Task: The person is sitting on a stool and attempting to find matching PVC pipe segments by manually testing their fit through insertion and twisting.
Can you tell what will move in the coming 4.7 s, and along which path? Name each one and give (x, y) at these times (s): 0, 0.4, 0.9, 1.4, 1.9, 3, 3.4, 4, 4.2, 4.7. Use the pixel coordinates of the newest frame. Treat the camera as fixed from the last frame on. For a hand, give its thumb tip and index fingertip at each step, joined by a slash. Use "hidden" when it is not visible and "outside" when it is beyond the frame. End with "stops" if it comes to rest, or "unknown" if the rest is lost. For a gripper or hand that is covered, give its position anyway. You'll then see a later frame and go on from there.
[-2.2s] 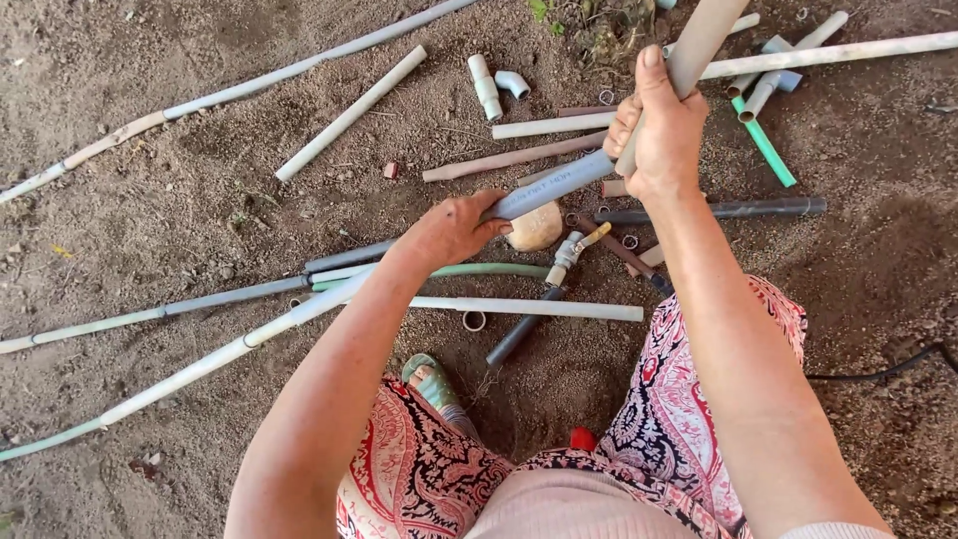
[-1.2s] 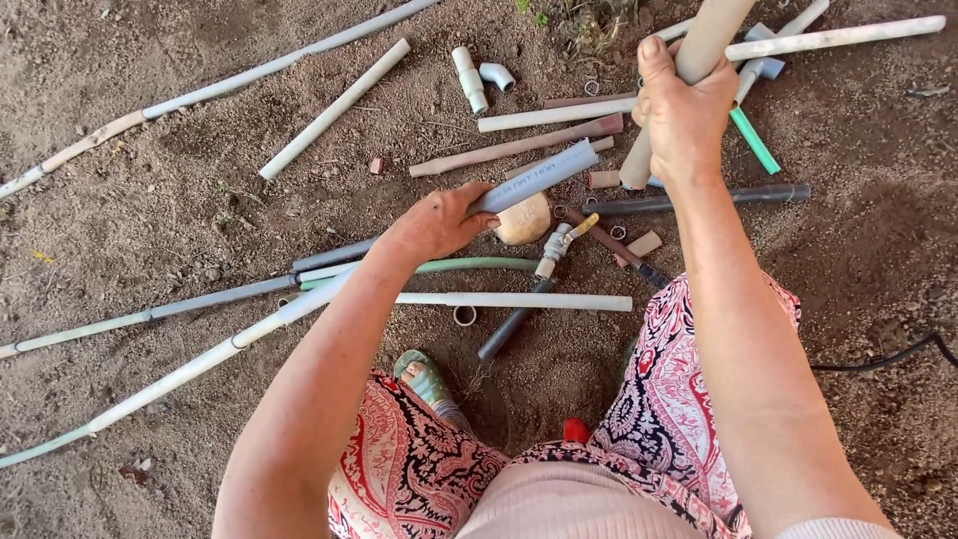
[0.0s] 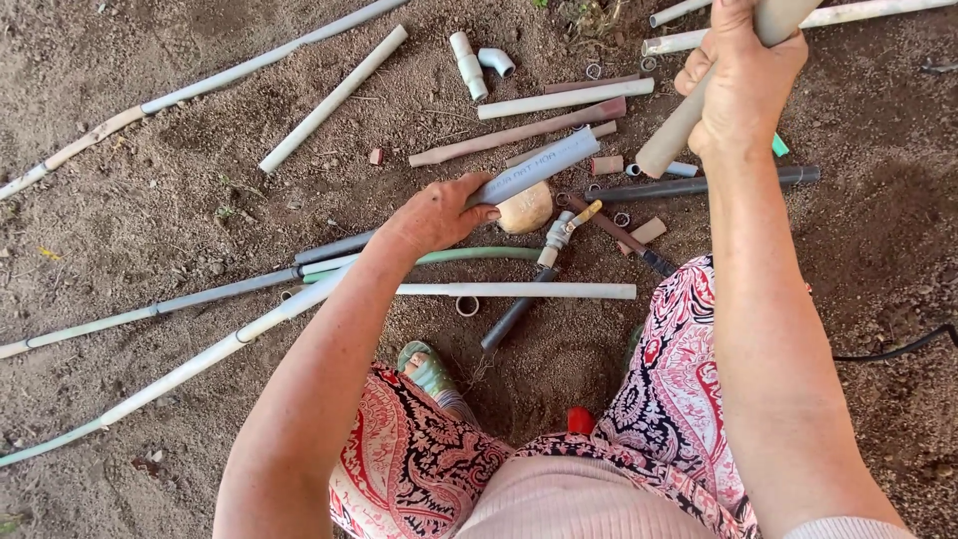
long joined blue-grey and white PVC pipe: (296, 304) (295, 304) (300, 302) (307, 297) (297, 301) (332, 277) (325, 278) stops
wide tan PVC pipe: (729, 75) (721, 76) (757, 76) (764, 87) (817, 52) (721, 36) (666, 53) (689, 52) (722, 49) (736, 57)
left hand: (493, 217)/(491, 193) (494, 216)/(490, 194) (495, 215)/(490, 184) (491, 214)/(484, 201) (491, 202)/(492, 175) (560, 161)/(555, 127) (558, 158)/(554, 117) (558, 158)/(553, 114) (554, 155)/(547, 111) (548, 169)/(543, 117)
right hand: outside/(735, 42) outside/(724, 7) outside/(780, 22) outside/(757, 35) (804, 4)/(773, 33) (638, 46)/(649, 55) (608, 76)/(617, 75) (613, 66)/(621, 78) (609, 76)/(623, 76) (585, 106)/(608, 90)

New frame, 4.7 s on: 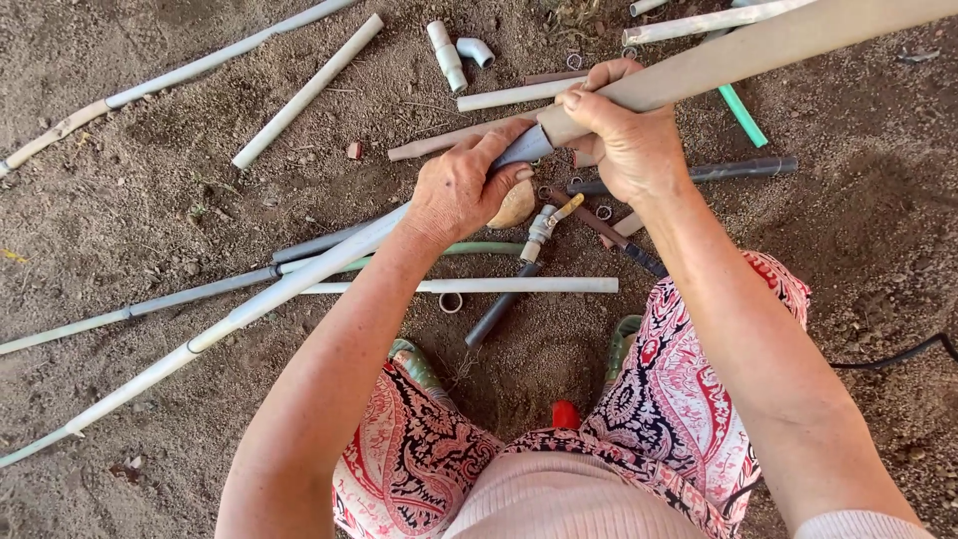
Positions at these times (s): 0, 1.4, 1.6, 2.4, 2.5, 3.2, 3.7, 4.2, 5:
long joined blue-grey and white PVC pipe: (292, 286) (301, 294) (304, 290) (308, 261) (312, 252) (316, 246) (275, 301) (275, 313) (298, 301)
wide tan PVC pipe: hidden hidden (643, 142) (646, 133) (648, 119) (687, 146) stops
short blue-grey PVC pipe piece: (659, 164) (659, 164) (659, 164) (659, 164) (659, 164) (612, 68) (588, 87) (567, 173) (506, 147)
left hand: (530, 169)/(524, 115) (533, 169)/(540, 119) (530, 167)/(535, 119) (515, 182)/(522, 123) (512, 187)/(521, 131) (505, 186)/(515, 136) (504, 190)/(516, 136) (513, 194)/(522, 137) (551, 183)/(551, 152)
right hand: (567, 104)/(590, 87) (595, 64)/(594, 85) unknown

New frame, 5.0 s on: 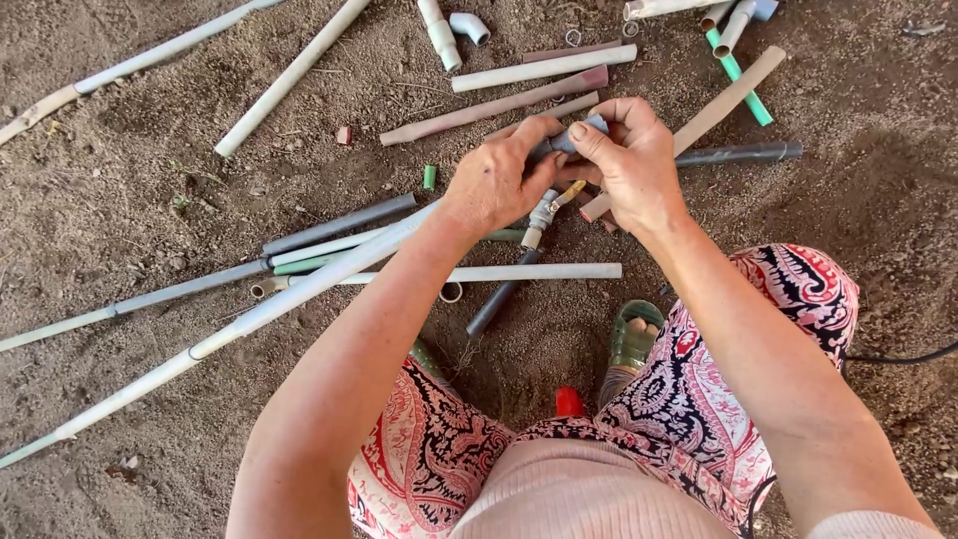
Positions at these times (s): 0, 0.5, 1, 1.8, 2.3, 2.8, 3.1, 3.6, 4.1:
long joined blue-grey and white PVC pipe: (299, 293) (313, 283) (300, 276) (270, 312) (274, 311) (273, 316) (275, 314) (279, 314) (283, 314)
wide tan PVC pipe: (692, 132) (692, 132) (694, 101) (885, 47) (866, 39) (773, 21) (820, 21) (770, 22) (801, 21)
left hand: (559, 163)/(558, 130) (560, 165)/(559, 137) (548, 163)/(550, 136) (533, 144)/(533, 121) (535, 150)/(537, 127) (545, 154)/(547, 134) (546, 153)/(547, 134) (549, 154)/(547, 132) (552, 161)/(548, 137)
right hand: (582, 116)/(593, 111) (625, 145)/(664, 155) (627, 167)/(628, 179) outside/(685, 30) outside/(701, 41) outside/(652, 30) outside/(664, 14) outside/(667, 3) outside/(672, 30)

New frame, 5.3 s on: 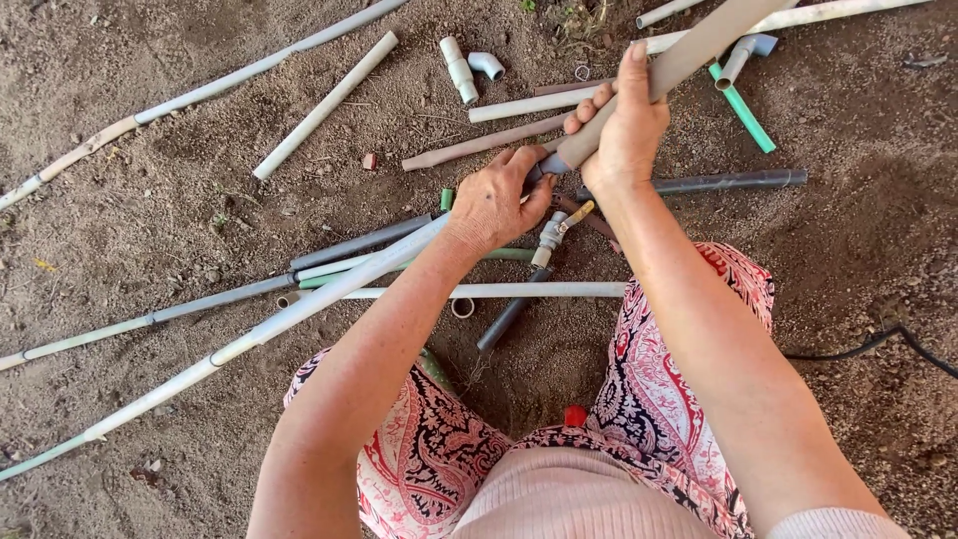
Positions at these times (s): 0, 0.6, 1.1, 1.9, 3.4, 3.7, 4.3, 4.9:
wide tan PVC pipe: (677, 63) (679, 62) (584, 83) (673, 56) (710, 43) (706, 46) (713, 56) (713, 54)
short blue-grey PVC pipe piece: (552, 165) (551, 156) (534, 142) (560, 135) (576, 151) stops
left hand: (545, 179)/(542, 152) (543, 171)/(539, 146) (535, 160)/(527, 137) (543, 156)/(533, 147) (554, 176)/(547, 158) stops
right hand: (642, 47)/(614, 77) (643, 44)/(619, 72) (533, 137)/(554, 127) (639, 41)/(628, 66) (698, 19)/(663, 70) (690, 23)/(657, 73) (701, 38)/(659, 78) (707, 32)/(664, 79)

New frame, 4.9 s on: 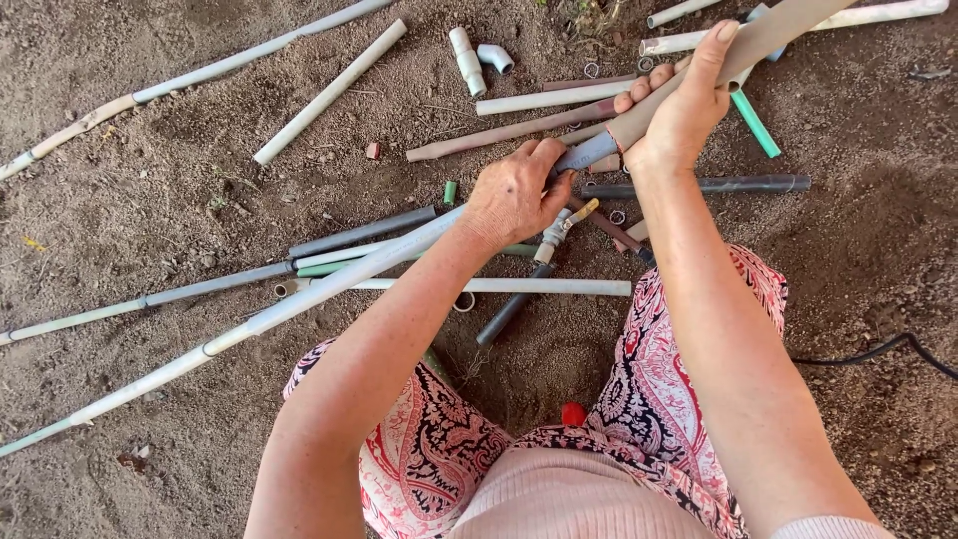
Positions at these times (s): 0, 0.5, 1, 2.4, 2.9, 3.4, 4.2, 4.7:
wide tan PVC pipe: (733, 54) (732, 57) (724, 57) (698, 45) (680, 54) (681, 54) (698, 54) (689, 60)
short blue-grey PVC pipe piece: (588, 151) (586, 150) (578, 142) (562, 122) (560, 123) (562, 120) (565, 120) (562, 131)
left hand: (566, 173)/(560, 158) (565, 173)/(559, 158) (560, 164)/(552, 144) (542, 143)/(535, 130) (539, 145)/(531, 133) (540, 141)/(531, 130) (542, 143)/(535, 132) (544, 153)/(536, 140)
right hand: (730, 32)/(682, 78) (720, 34)/(675, 71) (709, 33)/(666, 70) (640, 55)/(627, 65) (613, 79)/(612, 79) (613, 73)/(618, 79) (622, 76)/(619, 78) (610, 94)/(618, 85)

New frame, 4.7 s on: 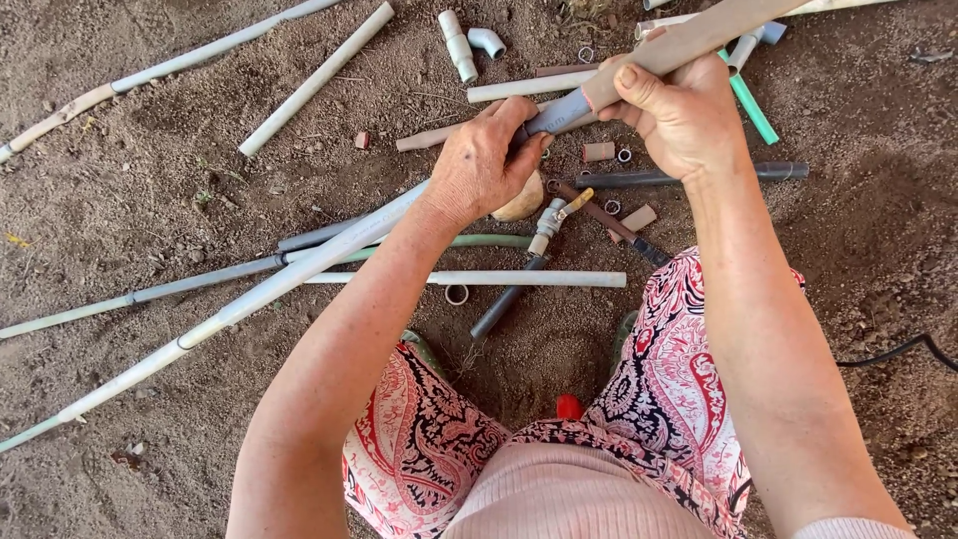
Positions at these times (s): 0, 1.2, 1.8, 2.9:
long joined blue-grey and white PVC pipe: (287, 279) (295, 286) (292, 295) (323, 294)
wide tan PVC pipe: (696, 37) (756, 57) (731, 66) (619, 169)
short blue-grey PVC pipe piece: (561, 114) (560, 141) (551, 159) (598, 173)
left hand: (542, 137)/(534, 123) (551, 159)/(543, 143) (536, 206)/(524, 174) (576, 202)/(581, 168)
right hand: (612, 74)/(620, 64) outside/(747, 17) outside/(730, 26) (607, 202)/(596, 148)

